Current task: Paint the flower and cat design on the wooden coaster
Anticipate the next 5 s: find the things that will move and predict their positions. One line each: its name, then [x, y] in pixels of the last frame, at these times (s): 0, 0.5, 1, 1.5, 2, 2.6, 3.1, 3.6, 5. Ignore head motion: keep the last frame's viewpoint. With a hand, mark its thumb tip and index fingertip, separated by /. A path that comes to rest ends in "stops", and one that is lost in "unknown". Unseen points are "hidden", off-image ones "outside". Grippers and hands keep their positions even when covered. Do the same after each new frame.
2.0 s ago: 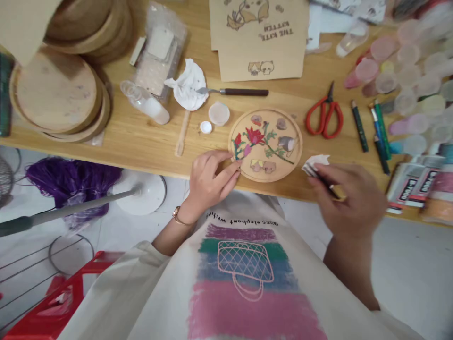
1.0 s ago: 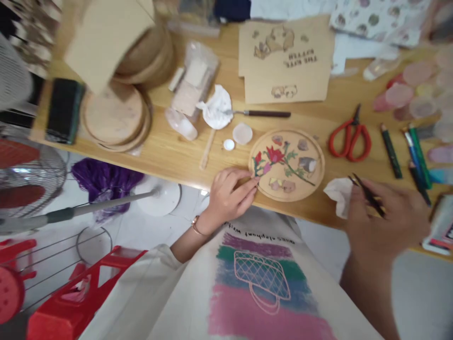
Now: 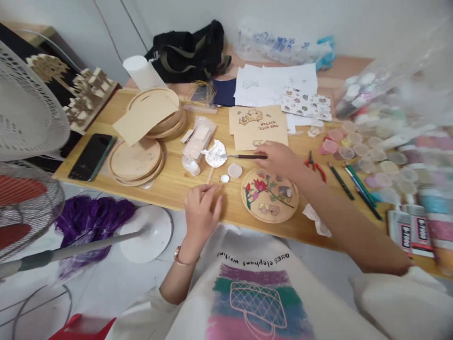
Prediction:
palette knife with dark wooden handle: [245, 157] [294, 169] [297, 222] stops
left hand: [217, 196]/[219, 186] [240, 207]/[245, 200] [244, 210]/[250, 205] stops
right hand: [257, 160]/[256, 158] [301, 179]/[301, 173] [309, 234]/[307, 225] stops

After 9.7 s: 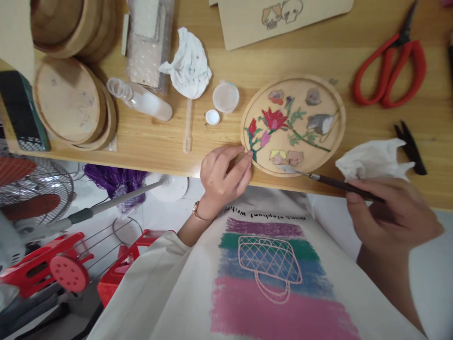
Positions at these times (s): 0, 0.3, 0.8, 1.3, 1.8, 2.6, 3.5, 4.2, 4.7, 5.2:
right hand: [343, 190]/[348, 183] [342, 189]/[347, 182] [342, 188]/[349, 177] [344, 188]/[348, 178] [347, 188]/[352, 182] [343, 188]/[348, 181] [342, 186]/[345, 180] [344, 187]/[350, 180] [343, 185]/[350, 173] [345, 186]/[356, 173]

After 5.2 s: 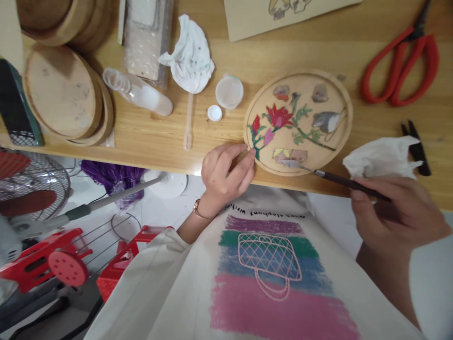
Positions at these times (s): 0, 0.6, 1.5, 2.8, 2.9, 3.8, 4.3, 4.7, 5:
right hand: [348, 186]/[362, 173] [350, 188]/[359, 177] [344, 192]/[350, 186] [344, 194]/[354, 188] [342, 193]/[349, 189] [351, 194]/[361, 188] [347, 191]/[355, 187] stops

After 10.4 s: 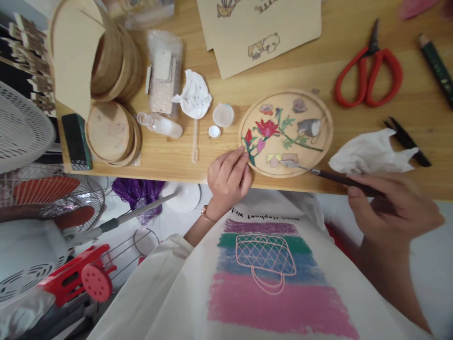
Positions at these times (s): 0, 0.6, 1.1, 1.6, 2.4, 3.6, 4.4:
palette knife with dark wooden handle: [330, 176] [329, 176] [329, 176] [337, 176] [435, 178] [385, 163] [367, 170]
left hand: [244, 167]/[252, 155] [245, 167]/[252, 155] [245, 166]/[252, 155] [245, 167]/[254, 155] [266, 175]/[250, 152] [263, 176]/[250, 150] [243, 161]/[251, 150]
right hand: [345, 183]/[349, 176] [344, 183]/[347, 177] [343, 184]/[349, 174] [349, 185]/[363, 176] [425, 196]/[448, 180] [414, 170]/[414, 164] [385, 170]/[392, 168]

